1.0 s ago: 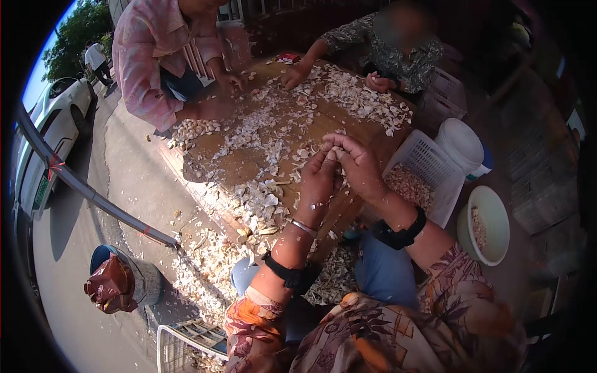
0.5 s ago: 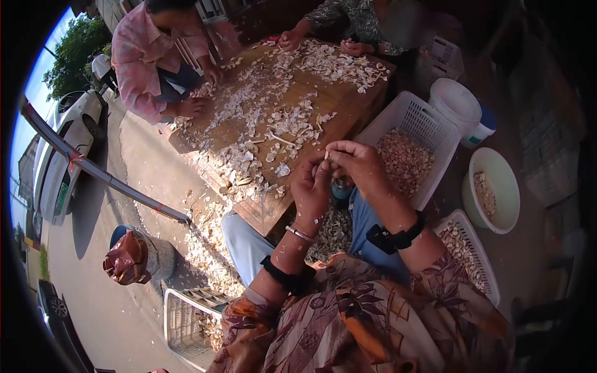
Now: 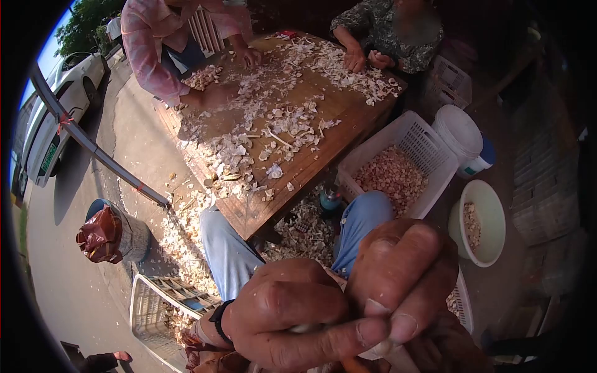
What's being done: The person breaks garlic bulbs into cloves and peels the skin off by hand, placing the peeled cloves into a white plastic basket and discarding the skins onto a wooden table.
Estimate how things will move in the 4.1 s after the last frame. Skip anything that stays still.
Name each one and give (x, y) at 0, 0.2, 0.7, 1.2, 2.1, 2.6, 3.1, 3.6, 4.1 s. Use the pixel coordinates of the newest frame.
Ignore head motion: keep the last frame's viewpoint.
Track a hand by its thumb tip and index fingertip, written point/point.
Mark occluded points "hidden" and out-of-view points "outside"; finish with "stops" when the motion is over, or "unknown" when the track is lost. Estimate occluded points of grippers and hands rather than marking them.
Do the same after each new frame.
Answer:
garlic clove: (381, 348) (341, 289) (288, 204) (269, 170) hidden hidden hidden hidden hidden
handful of garlic cloves: hidden hidden hidden hidden (286, 122) (280, 123) (317, 111) (341, 109) (361, 112)
pile of papery garlic skins: (266, 129) (266, 129) (266, 129) (266, 129) (268, 122) (257, 119) (268, 118) (271, 133) (247, 128)
left hand: (361, 319)/(363, 299) outside/(338, 371) outside (259, 171)/(262, 168) (257, 99)/(255, 99) (261, 128)/(258, 111) (246, 101)/(245, 93) (270, 102)/(268, 91) (290, 130)/(293, 117)
right hand: (382, 315)/(386, 307) outside (239, 269)/(244, 248) (290, 168)/(281, 166) (287, 110)/(285, 116) (282, 108)/(277, 113) (318, 94)/(314, 98) (345, 93)/(340, 96) (375, 102)/(362, 97)

